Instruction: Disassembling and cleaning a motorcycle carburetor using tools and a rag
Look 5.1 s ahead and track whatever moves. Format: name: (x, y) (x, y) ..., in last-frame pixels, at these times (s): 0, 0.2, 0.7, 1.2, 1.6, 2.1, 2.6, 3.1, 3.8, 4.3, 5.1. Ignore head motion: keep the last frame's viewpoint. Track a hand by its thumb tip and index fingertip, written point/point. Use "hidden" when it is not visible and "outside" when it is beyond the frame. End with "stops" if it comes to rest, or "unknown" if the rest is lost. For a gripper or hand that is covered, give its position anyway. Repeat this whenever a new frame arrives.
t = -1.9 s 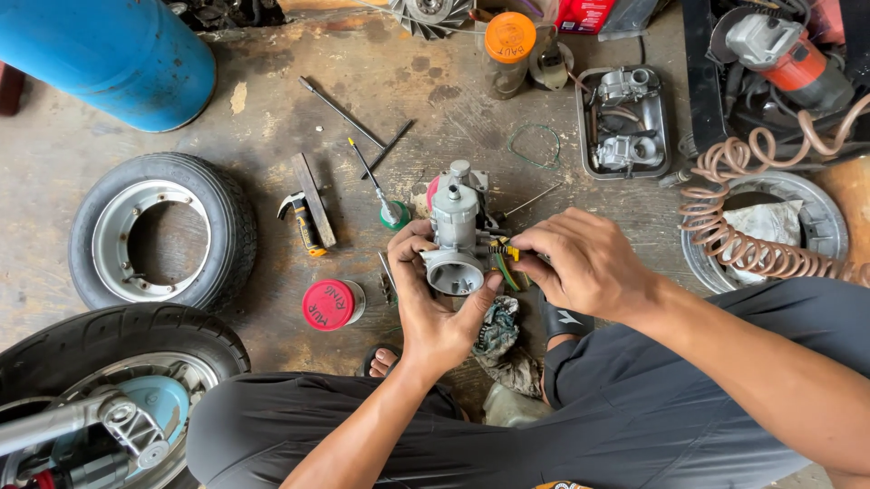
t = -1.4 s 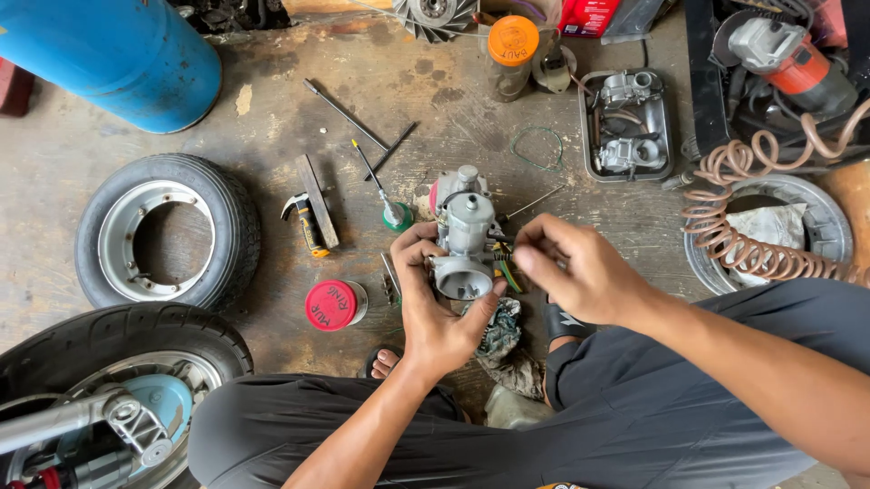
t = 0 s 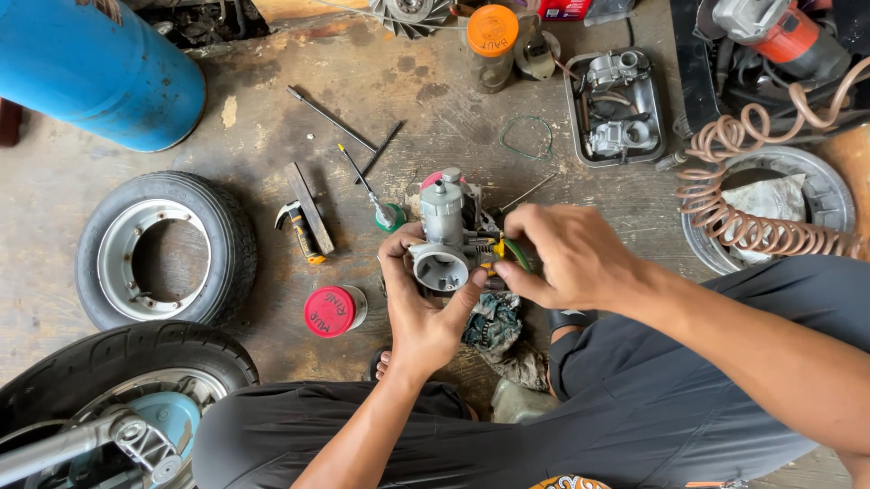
right hand: (505, 264)/(511, 233) (506, 258)/(504, 236) (509, 253)/(503, 242) (502, 261)/(506, 244) (506, 258)/(507, 239) (506, 230)/(515, 279) (493, 256)/(507, 245) (495, 230)/(513, 276) (501, 226)/(525, 280) (498, 234)/(518, 280) (499, 239)/(506, 279)

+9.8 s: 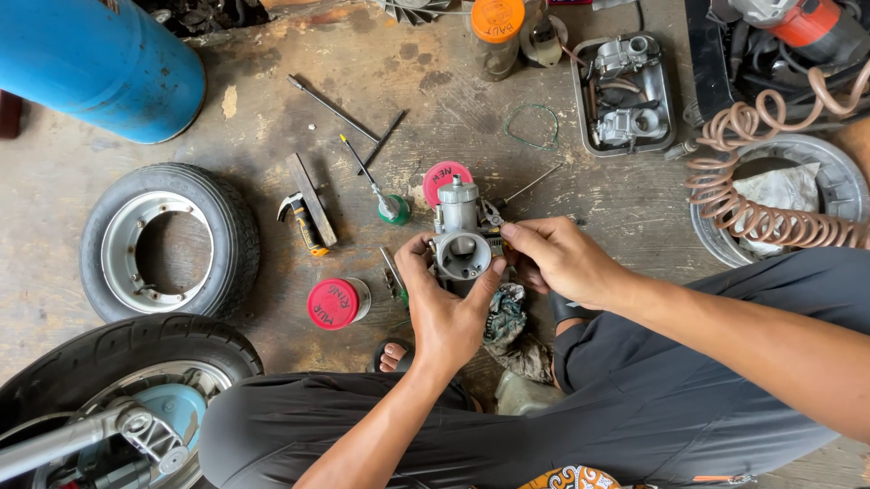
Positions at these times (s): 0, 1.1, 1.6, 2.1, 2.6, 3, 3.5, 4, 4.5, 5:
silver carburetor with yellow knob: (459, 234) (465, 233) (462, 233) (460, 232) (464, 234) (465, 234) (463, 231) (462, 231) (434, 215) (466, 218)
left hand: (500, 260)/(439, 237) (499, 258)/(445, 237) (504, 263)/(441, 238) (500, 259)/(441, 235) (499, 256)/(445, 236) (497, 257)/(449, 238) (497, 253)/(445, 235) (497, 254)/(444, 236) (450, 245)/(422, 210) (455, 255)/(449, 203)
right hand: (511, 225)/(519, 266) (506, 218)/(518, 270) (514, 210)/(533, 270) (507, 218)/(520, 266) (506, 222)/(518, 269) (508, 218)/(517, 265) (505, 229)/(506, 267) (503, 226)/(506, 268) (548, 177)/(527, 179) (516, 269)/(504, 213)

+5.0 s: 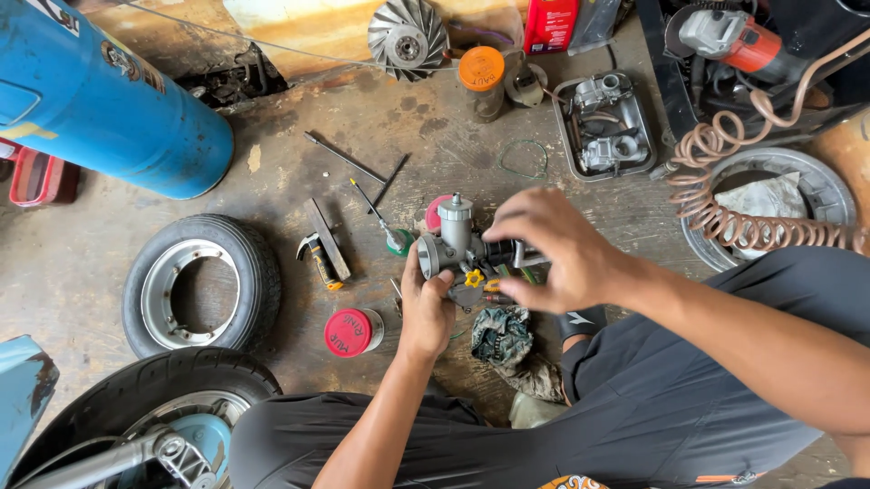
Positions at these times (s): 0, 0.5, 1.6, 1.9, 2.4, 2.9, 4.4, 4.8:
silver carburetor with yellow knob: (457, 244) (459, 246) (488, 266) (502, 259) (526, 254) (525, 243) (539, 270) (567, 231)
dirty grey-green rag: (508, 346) (508, 346) (508, 346) (508, 346) (508, 346) (508, 346) (514, 371) (509, 278)
left hand: (448, 279)/(441, 232) (455, 274)/(446, 239) (502, 303)/(470, 253) (521, 298)/(482, 244) (431, 258)/(464, 262) (447, 259)/(454, 245) (504, 351)/(506, 345) (494, 262)/(495, 246)
right hand: (501, 285)/(486, 235) (482, 283)/(478, 266) (505, 264)/(492, 223) (519, 242)/(502, 219) (540, 231)/(513, 218) (558, 217)/(518, 191) (540, 260)/(550, 247) (574, 201)/(575, 195)

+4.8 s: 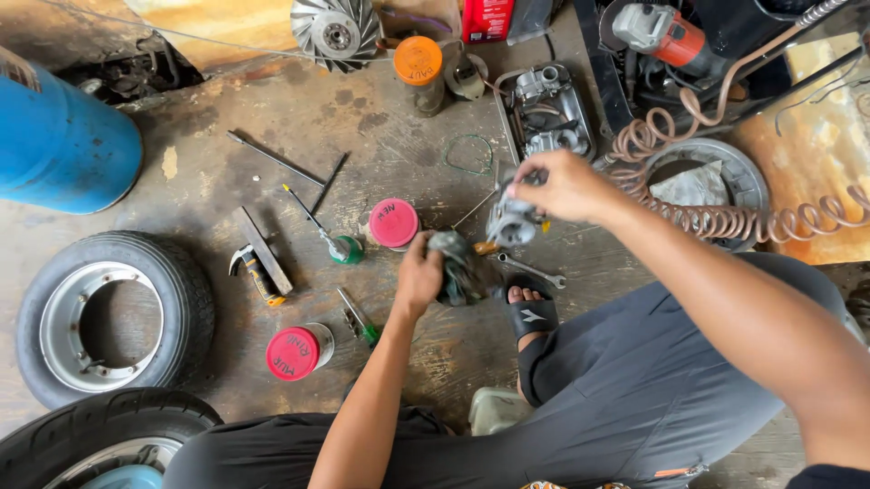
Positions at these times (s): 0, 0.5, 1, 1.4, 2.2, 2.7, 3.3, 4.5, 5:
silver carburetor with yellow knob: (515, 215) (534, 106) (525, 100) (521, 101) (502, 84) stops
dirty grey-green rag: (459, 268) (419, 222) (393, 240) (374, 252) (299, 248) (297, 257) (132, 332) outside (111, 200)
red-lidded jar labeled MUR RING: (299, 350) (299, 350) (299, 350) (299, 350) (299, 350) (299, 350) (299, 350) (153, 248) (306, 96)
left hand: (443, 252)/(443, 236) (412, 217)/(411, 203) (377, 237)/(380, 227) (351, 249)/(359, 236) (269, 239)/(326, 207) (316, 224)/(324, 212) (190, 280)/(161, 274) (27, 257)/outside (150, 210)/(106, 184)
right hand: (516, 188)/(517, 181) (533, 100)/(545, 85) (529, 90)/(542, 79) (530, 94)/(545, 84) (307, 233)/(277, 204) (345, 282)/(310, 232) (282, 323)/(259, 282) (269, 265)/(253, 194) (359, 123)/(374, 68)

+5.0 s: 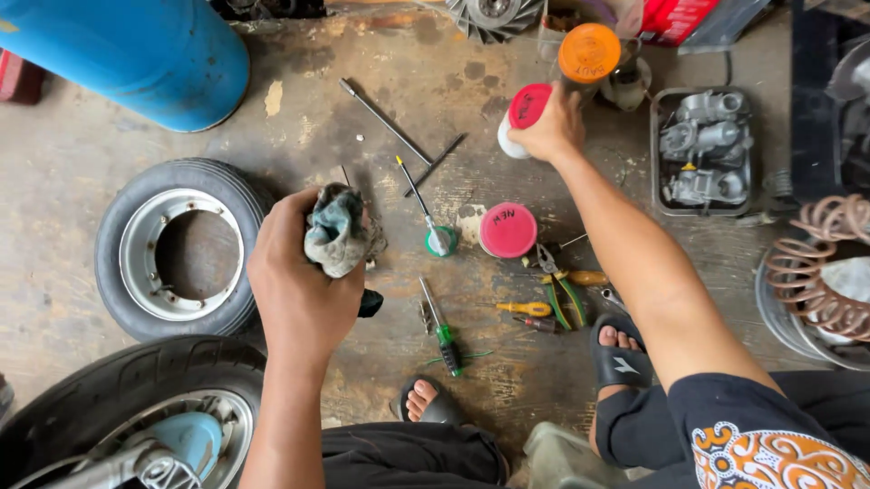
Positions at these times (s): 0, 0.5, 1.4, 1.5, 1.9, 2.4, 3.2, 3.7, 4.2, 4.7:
dirty grey-green rag: (341, 232) (334, 201) (357, 224) (361, 227) (404, 270) (451, 278) (522, 340) (505, 365) (492, 386) (418, 333)
red-lidded jar labeled MUR RING: (525, 120) (575, 195) stops
red-lidded jar labeled NEW: (507, 231) (507, 231) (497, 113) (495, 92) (509, 148) stops
green and yellow pliers: (557, 283) (557, 283) (557, 283) (557, 283) (538, 281) (552, 240) (587, 337) (639, 377) (619, 399) (654, 323)
left hand: (356, 236)/(323, 196) (349, 199)/(326, 174) (385, 217)/(350, 182) (371, 248)/(349, 176) (408, 295)/(396, 231) (467, 258)/(450, 235) (545, 330)/(548, 334) (533, 350)/(543, 346) (492, 373)/(541, 315) (357, 329)/(405, 240)
right hand: (515, 135)/(557, 81) (490, 263)/(479, 191) unknown

